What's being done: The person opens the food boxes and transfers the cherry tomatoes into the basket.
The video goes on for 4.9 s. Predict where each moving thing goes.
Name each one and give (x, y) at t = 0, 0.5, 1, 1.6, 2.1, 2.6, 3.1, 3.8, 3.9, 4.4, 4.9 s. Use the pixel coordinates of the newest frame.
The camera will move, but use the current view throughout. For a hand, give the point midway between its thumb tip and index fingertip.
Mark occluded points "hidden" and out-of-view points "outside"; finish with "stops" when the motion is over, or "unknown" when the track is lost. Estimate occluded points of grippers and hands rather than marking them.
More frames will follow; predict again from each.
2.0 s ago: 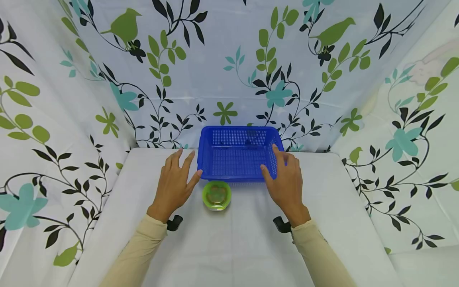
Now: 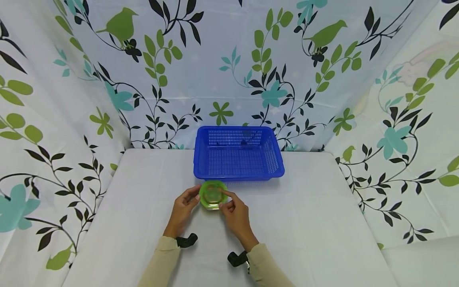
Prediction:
round green plastic lid: (214, 194) (213, 193) (219, 195) (236, 194) (245, 196) stops
right hand: (217, 197) (217, 195) (225, 199) (241, 201) (251, 203) (251, 205) (239, 199) (215, 191) stops

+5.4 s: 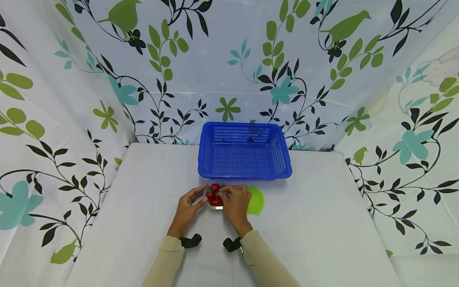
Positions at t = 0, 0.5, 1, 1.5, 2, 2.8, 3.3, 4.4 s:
red cherry tomato: (217, 194) (218, 194) (216, 189) (217, 181) (219, 167) (221, 155) (220, 154) (221, 158)
right hand: (216, 191) (217, 191) (216, 189) (218, 177) (220, 164) (223, 151) stops

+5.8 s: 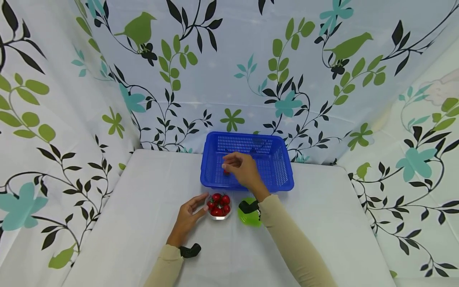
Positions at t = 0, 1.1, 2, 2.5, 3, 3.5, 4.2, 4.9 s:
red cherry tomato: (211, 206) (211, 206) (211, 204) (211, 204) (212, 203) (217, 197) (226, 180) (233, 165)
right hand: (220, 162) (214, 198) (207, 202) (205, 203) (207, 202) (213, 195) (222, 178) (230, 163)

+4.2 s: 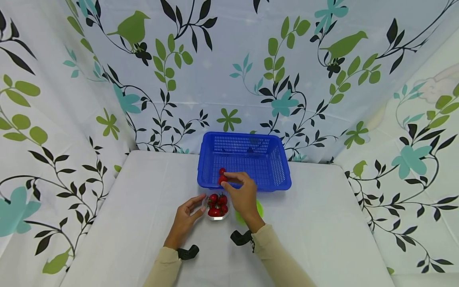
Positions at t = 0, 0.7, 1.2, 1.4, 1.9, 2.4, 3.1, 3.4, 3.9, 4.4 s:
red cherry tomato: (223, 180) (230, 165) (230, 160) (230, 159) (230, 158) (229, 160) (229, 163) stops
right hand: (219, 178) (227, 163) (227, 158) (228, 157) (227, 157) (226, 160) (226, 162) (225, 164) stops

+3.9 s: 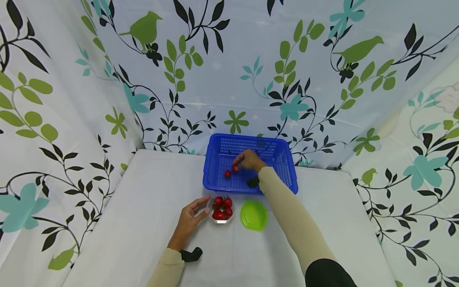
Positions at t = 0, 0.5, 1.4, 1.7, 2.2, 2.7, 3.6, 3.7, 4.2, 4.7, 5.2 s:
right hand: (232, 167) (231, 169) (231, 156) (231, 155) (226, 174) (220, 193) (215, 200) (214, 200) (211, 200) (212, 199) (214, 199)

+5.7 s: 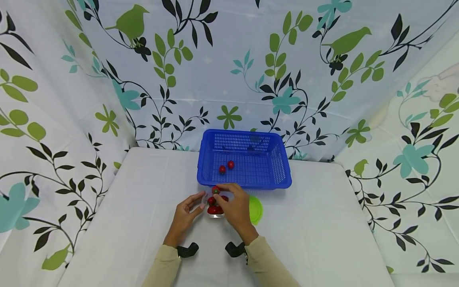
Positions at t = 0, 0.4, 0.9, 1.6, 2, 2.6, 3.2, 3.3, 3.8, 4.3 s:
red cherry tomato: (216, 190) (218, 187) (224, 179) (235, 167) (237, 164) (240, 162) (239, 157) (238, 157) (237, 155) (235, 153)
right hand: (212, 190) (214, 187) (220, 179) (232, 167) (234, 164) (236, 160) (236, 157) (235, 156) stops

